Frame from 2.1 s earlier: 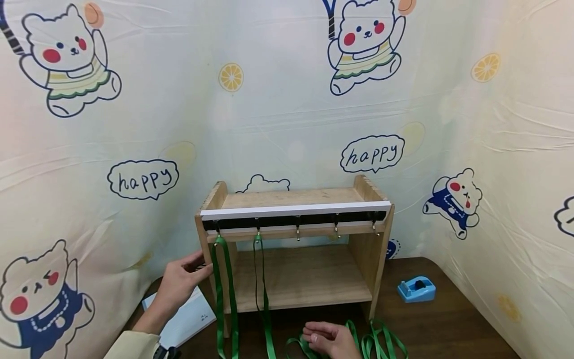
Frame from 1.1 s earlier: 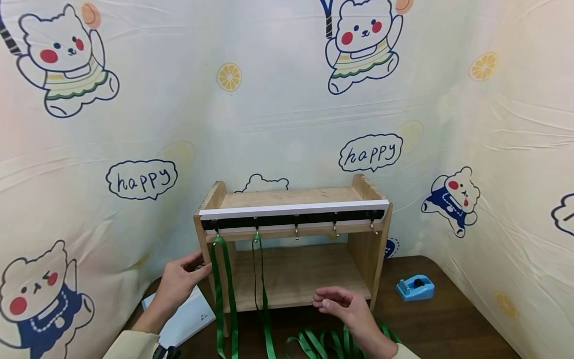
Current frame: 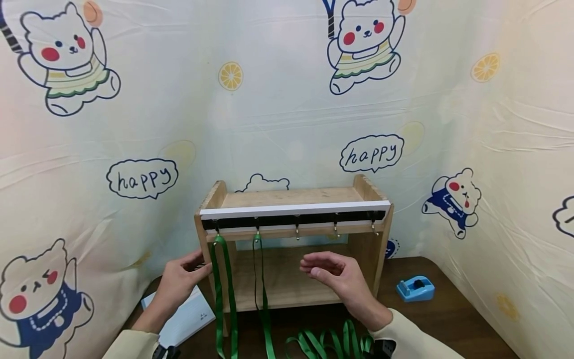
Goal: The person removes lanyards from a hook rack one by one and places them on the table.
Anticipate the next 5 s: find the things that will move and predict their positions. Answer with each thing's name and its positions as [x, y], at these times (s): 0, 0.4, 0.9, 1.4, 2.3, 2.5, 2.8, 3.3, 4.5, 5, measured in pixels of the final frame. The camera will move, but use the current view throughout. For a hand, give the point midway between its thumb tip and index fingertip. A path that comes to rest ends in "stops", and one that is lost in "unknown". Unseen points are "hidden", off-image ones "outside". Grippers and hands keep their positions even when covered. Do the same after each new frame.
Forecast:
green lanyard: [265, 299] [265, 299] [265, 299] [265, 299] [262, 300] [260, 300] [255, 301] [258, 300] [272, 324] [272, 341]
right hand: [301, 265] [290, 263] [274, 257] [266, 253] [247, 246] [241, 245] [239, 243] [240, 248] [258, 296] [257, 329]

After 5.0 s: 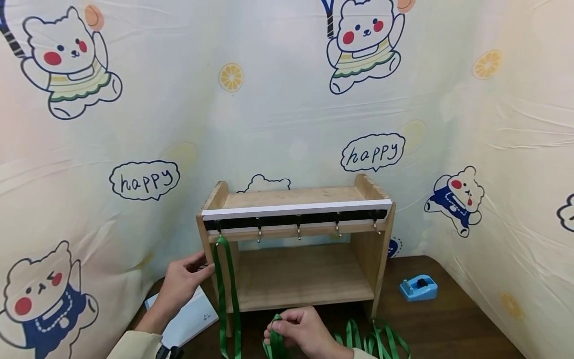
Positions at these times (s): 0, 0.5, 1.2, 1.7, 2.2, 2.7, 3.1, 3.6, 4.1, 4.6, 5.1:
right hand: [260, 328] [259, 347] [253, 350] [253, 351] [256, 344] [256, 334] [257, 330] [259, 321] [266, 294] [269, 278] [260, 263]

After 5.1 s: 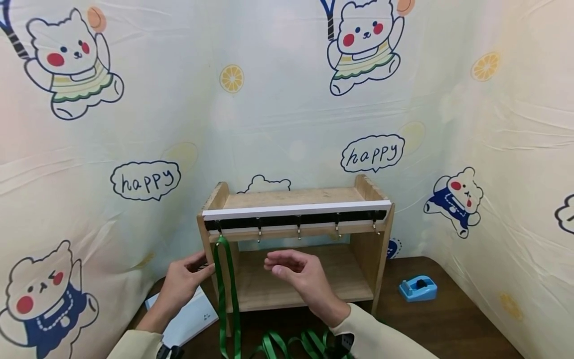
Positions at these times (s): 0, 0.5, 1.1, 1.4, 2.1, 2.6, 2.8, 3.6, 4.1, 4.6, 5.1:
green lanyard: [228, 298] [228, 298] [228, 298] [228, 298] [226, 299] [224, 299] [222, 299] [225, 299] [224, 301] [220, 302] [217, 310]
right hand: [260, 263] [242, 256] [227, 252] [223, 252] [212, 249] [208, 249] [205, 249] [200, 248] [203, 251] [198, 259] [195, 276]

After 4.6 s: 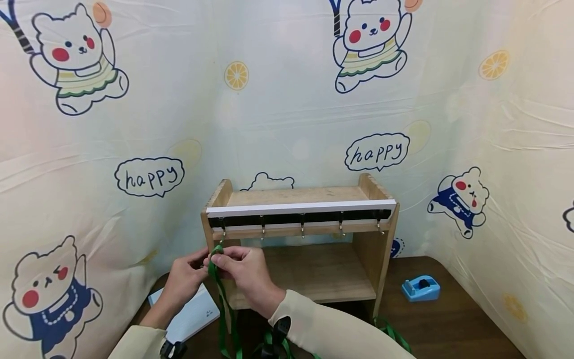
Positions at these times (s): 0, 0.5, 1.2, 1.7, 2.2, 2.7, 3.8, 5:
green lanyard: [223, 299] [221, 307] [208, 325] [205, 344] hidden hidden [216, 350] hidden
right hand: [202, 256] [199, 273] [192, 320] [191, 347] outside outside [204, 358] [221, 351]

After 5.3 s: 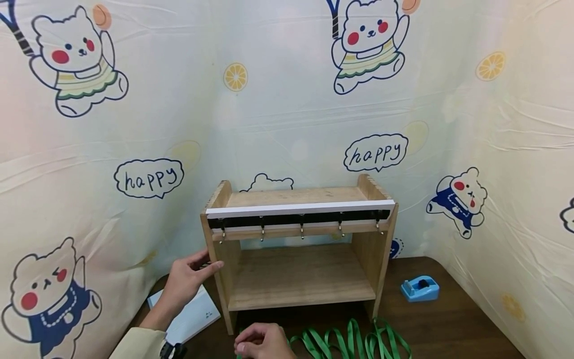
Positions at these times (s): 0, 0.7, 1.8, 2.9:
right hand: [227, 346] [253, 312] [318, 275] [380, 251]

